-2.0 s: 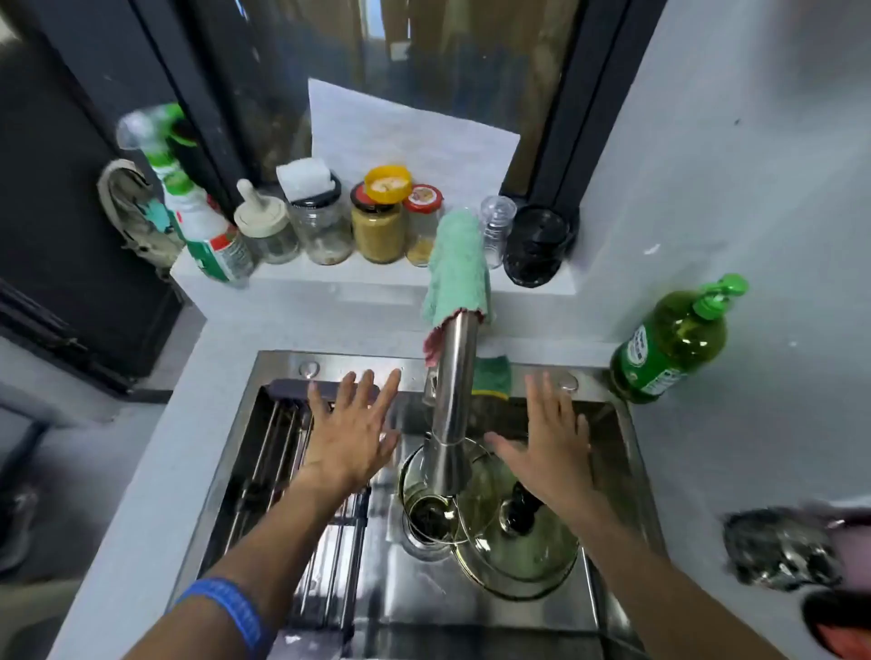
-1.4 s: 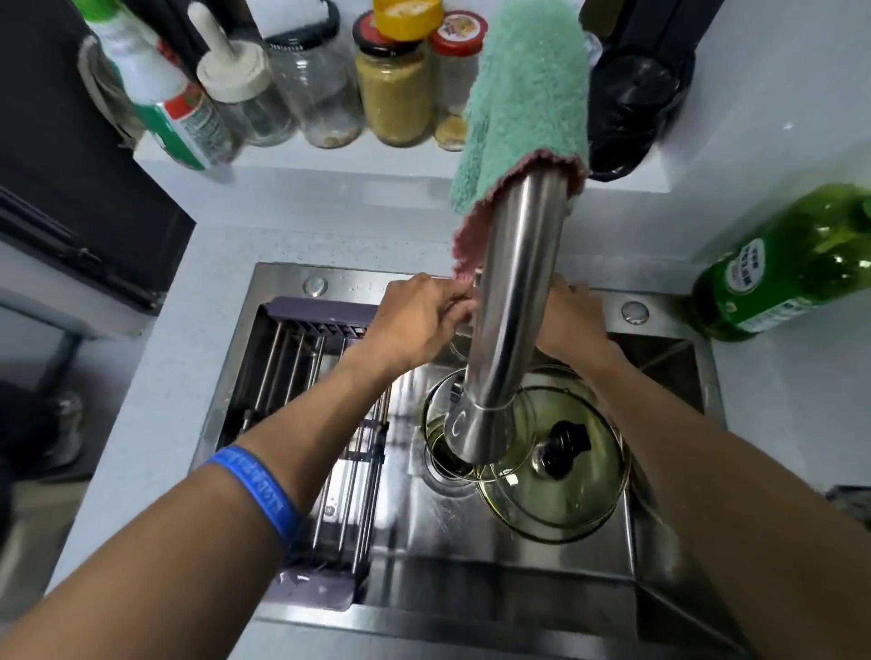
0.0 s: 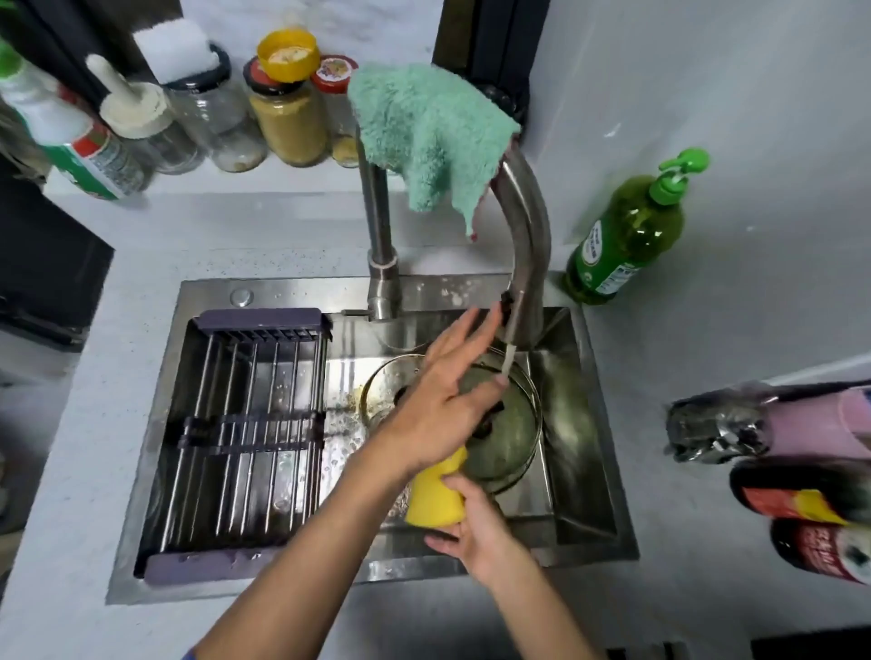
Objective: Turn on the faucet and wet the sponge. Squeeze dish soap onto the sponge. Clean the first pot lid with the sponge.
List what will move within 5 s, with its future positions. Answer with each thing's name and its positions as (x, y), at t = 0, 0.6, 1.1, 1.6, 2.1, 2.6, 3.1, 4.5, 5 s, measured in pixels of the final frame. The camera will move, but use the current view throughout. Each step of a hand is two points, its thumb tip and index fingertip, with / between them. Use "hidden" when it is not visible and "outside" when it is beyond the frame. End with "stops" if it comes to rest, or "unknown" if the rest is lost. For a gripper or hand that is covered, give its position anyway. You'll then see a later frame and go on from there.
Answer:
yellow and green sponge: (435, 493) (509, 457) (507, 320) (551, 350) (613, 242) (631, 204) (597, 336) (449, 472) (432, 415)
large glass pot lid with black knob: (490, 429) (490, 429) (490, 429) (490, 429) (490, 429) (490, 429) (490, 429) (490, 429) (482, 409)
curved steel faucet spout: (528, 211) (564, 152) (574, 147) stops
left hand: (505, 378)/(497, 302) (545, 324)/(548, 234) (499, 361)/(490, 325) (546, 325)/(547, 335) (600, 231)/(596, 223) (610, 190)/(609, 190) (580, 335)/(579, 314) (430, 442)/(444, 439) (440, 435)/(451, 426)
right hand: (438, 480)/(430, 485) (513, 457)/(510, 460) (510, 318)/(506, 319) (562, 344)/(566, 327) (685, 141)/(664, 159) (669, 152)/(664, 175) (585, 327)/(582, 320) (455, 454)/(454, 436) (440, 429)/(442, 389)

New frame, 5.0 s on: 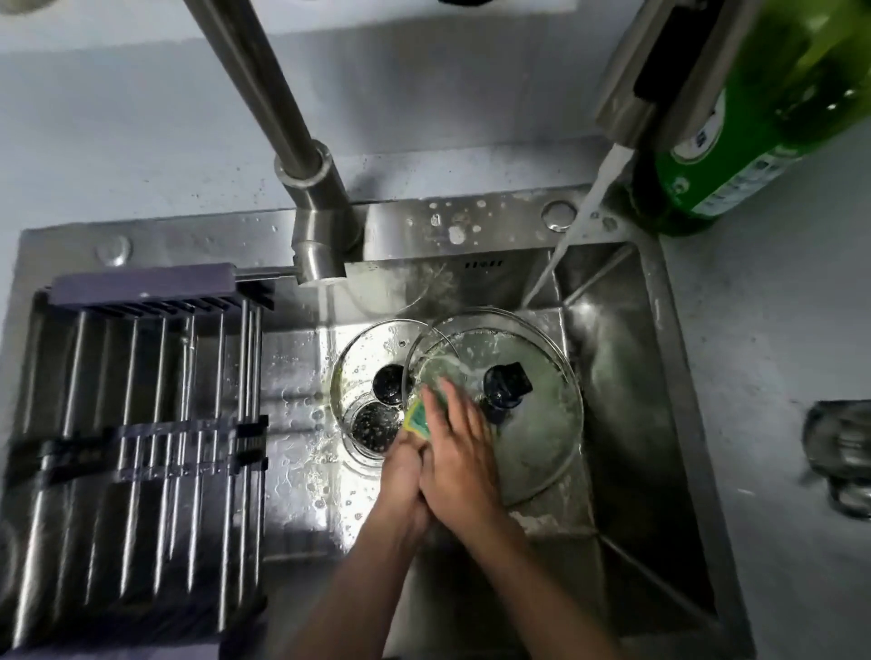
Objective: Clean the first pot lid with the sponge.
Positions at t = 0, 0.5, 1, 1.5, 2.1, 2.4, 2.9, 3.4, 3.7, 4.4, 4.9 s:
yellow and green sponge: (422, 414) (408, 494) (133, 475) (13, 507) outside outside (502, 504) (467, 399) (396, 348) (158, 437) outside
large glass pot lid with black knob: (497, 401) (477, 417) (355, 458) (321, 630) (187, 562) (244, 518) (310, 508) (331, 477) (332, 506) (303, 630) (325, 583)
left hand: (436, 439)/(452, 425) (371, 457)/(402, 440) (120, 528)/(200, 511) outside outside outside/(97, 517) outside/(138, 493) outside/(132, 453) (11, 572)/(148, 449) outside/(105, 521) outside/(98, 446)
right hand: (434, 434)/(437, 374) (454, 494)/(433, 446) (204, 514)/(175, 324) (128, 529)/outside outside outside/(138, 643) (443, 530)/(451, 468) (474, 416)/(469, 297) (426, 373)/(403, 261) (210, 470)/(137, 261) (110, 434)/(71, 167)

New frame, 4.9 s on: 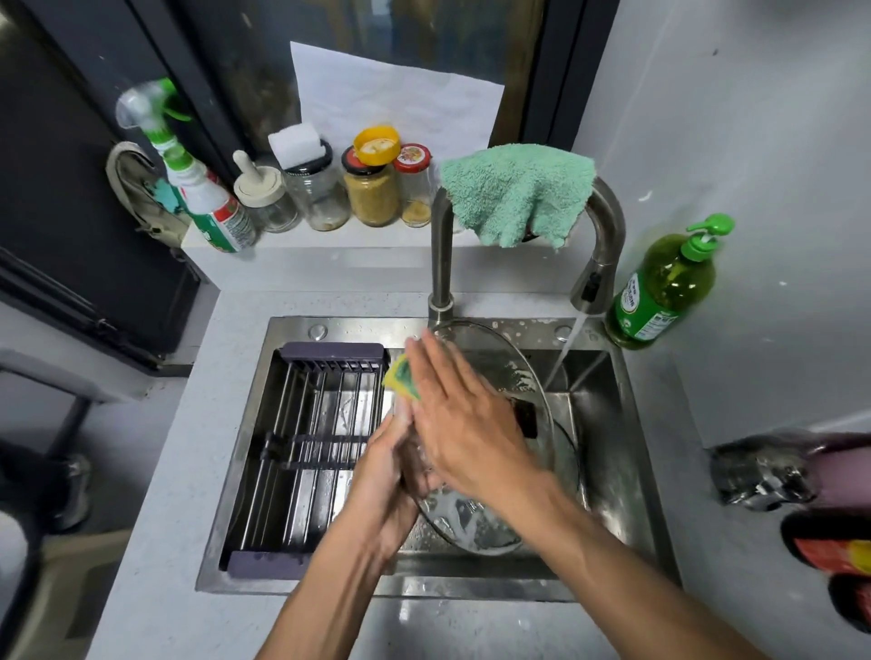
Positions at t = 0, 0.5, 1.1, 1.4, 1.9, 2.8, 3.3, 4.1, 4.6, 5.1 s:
yellow and green sponge: (404, 377) (418, 425) (402, 442) (429, 439) (501, 447) (530, 407) (510, 434) (547, 420) (503, 402) (434, 448)
large glass pot lid with black knob: (482, 435) (444, 404) (445, 413) (444, 412) (442, 413) (455, 401) (441, 413) (445, 407) (437, 428) (436, 405)
left hand: (412, 391)/(442, 379) (365, 395)/(391, 381) (350, 407)/(383, 390) (342, 403)/(377, 386) (350, 401)/(387, 389) (387, 413)/(398, 384) (354, 423)/(383, 397) (352, 401)/(386, 381) (383, 375)/(400, 359) (346, 418)/(392, 402)
right hand: (438, 379)/(452, 319) (436, 451)/(444, 392) (431, 469)/(412, 429) (445, 473)/(429, 434) (498, 460)/(498, 423) (476, 424)/(507, 378) (492, 457)/(499, 421) (532, 419)/(538, 394) (470, 428)/(477, 373) (440, 468)/(432, 409)

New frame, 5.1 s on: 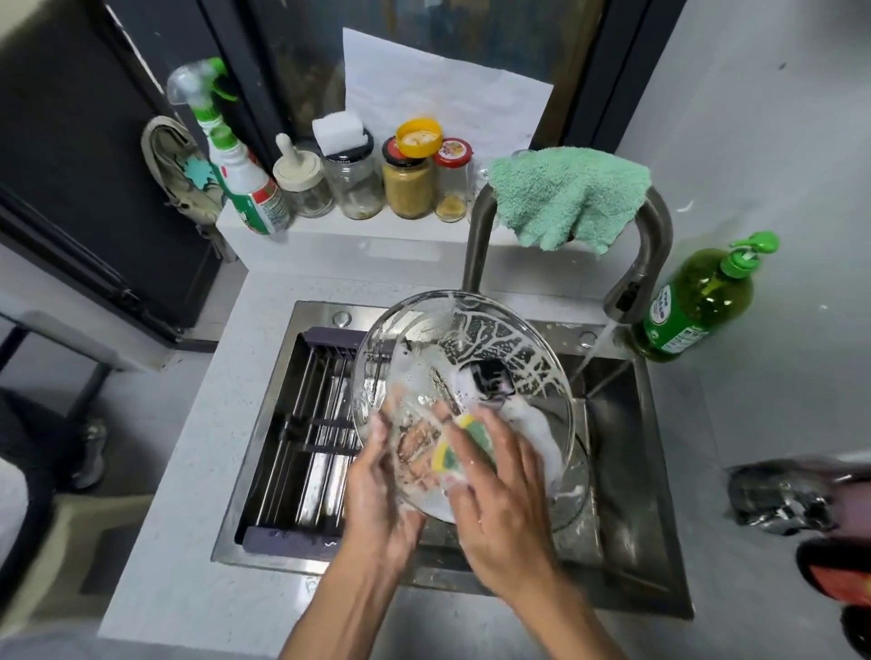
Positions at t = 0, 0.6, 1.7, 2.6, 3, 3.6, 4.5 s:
yellow and green sponge: (461, 444) (537, 406) (503, 330) (409, 381) (415, 466) (553, 421) (467, 358)
large glass pot lid with black knob: (465, 401) (472, 424) (509, 454) (466, 424) (459, 419) (465, 421) (441, 422)
left hand: (377, 407)/(422, 395) (375, 416)/(415, 401) (431, 408)/(454, 380) (383, 413)/(418, 396) (369, 417)/(420, 404) (371, 414)/(421, 392) (456, 465)/(463, 431)
right hand: (466, 464)/(462, 405) (538, 440)/(540, 394) (492, 367)/(479, 301) (424, 419)/(417, 362) (450, 477)/(433, 425) (540, 433)/(537, 390) (481, 369)/(489, 323)

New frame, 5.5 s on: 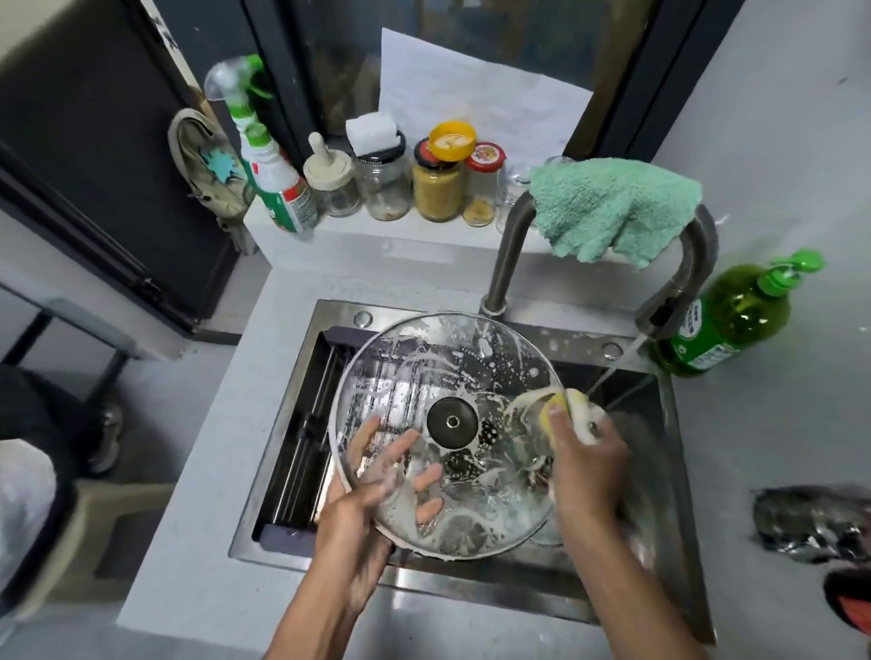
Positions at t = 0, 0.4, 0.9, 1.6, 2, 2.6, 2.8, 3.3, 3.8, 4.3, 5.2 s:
yellow and green sponge: (566, 415) (477, 413) (431, 421) (437, 359) (468, 398) (459, 447) (489, 410) (484, 358) (508, 316) (530, 359) (392, 404)
large glass pot lid with black knob: (450, 433) (475, 423) (507, 437) (519, 450) (505, 444) (479, 422) (475, 413) (496, 432) (493, 420) (471, 421) (488, 454)
left hand: (399, 470)/(398, 416) (390, 420)/(420, 404) (411, 413)/(435, 399) (427, 406)/(448, 390) (406, 398)/(426, 385) (384, 402)/(398, 387) (381, 405)/(399, 385) (405, 407)/(420, 393) (398, 410)/(411, 392) (373, 411)/(390, 392) (382, 430)/(407, 416)
right hand: (553, 419)/(569, 413) (485, 444)/(469, 408) (477, 425)/(456, 387) (490, 369)/(478, 333) (482, 433)/(463, 382) (460, 452)/(438, 398) (467, 444)/(452, 391) (465, 402)/(458, 343) (499, 368)/(479, 324) (519, 408)/(503, 353) (469, 428)/(436, 374)

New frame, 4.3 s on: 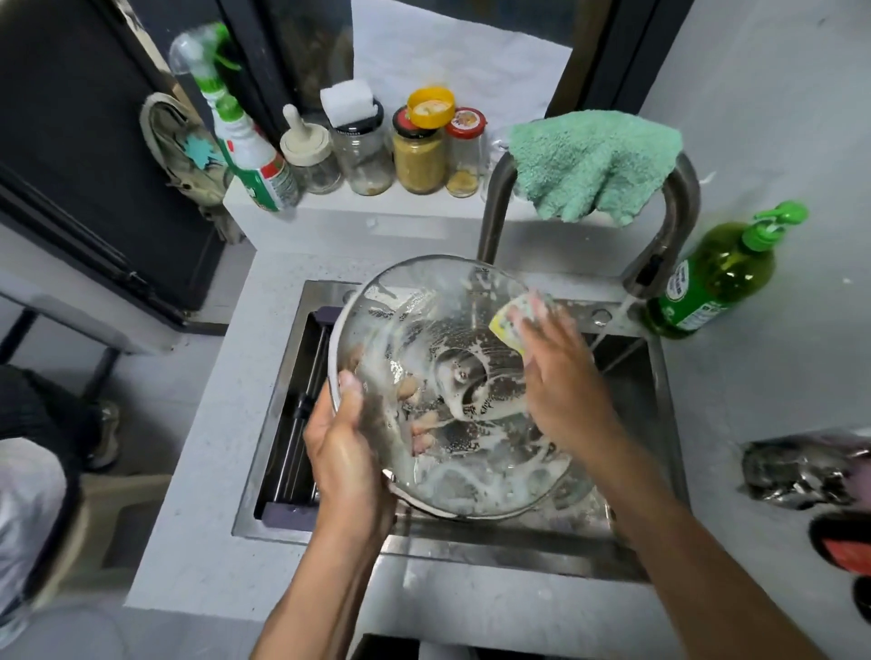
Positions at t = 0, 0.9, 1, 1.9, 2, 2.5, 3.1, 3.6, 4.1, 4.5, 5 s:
yellow and green sponge: (517, 323) (381, 373) (470, 344) (452, 320) (390, 368) (470, 434) (412, 348) (491, 404) (472, 314) (528, 408) (587, 332)
large glass pot lid with black knob: (460, 385) (479, 416) (469, 417) (489, 414) (473, 395) (444, 385) (454, 401) (448, 392) (486, 402) (458, 377) (488, 363)
left hand: (362, 379)/(378, 362) (372, 398)/(397, 385) (367, 399)/(391, 384) (391, 392)/(418, 380) (371, 385)/(401, 371) (353, 389)/(391, 375) (357, 395)/(379, 384) (358, 393)/(376, 382) (393, 383)/(411, 383) (364, 378)/(391, 367) (400, 363)/(423, 352)
right hand: (507, 372)/(490, 318) (459, 393)/(423, 342) (469, 395)/(437, 337) (463, 376)/(443, 300) (429, 426)/(380, 370) (473, 466)/(430, 412) (465, 376)/(436, 315) (513, 445)/(488, 375) (466, 365)/(458, 284) (554, 435)/(536, 392) (563, 337)/(589, 318)

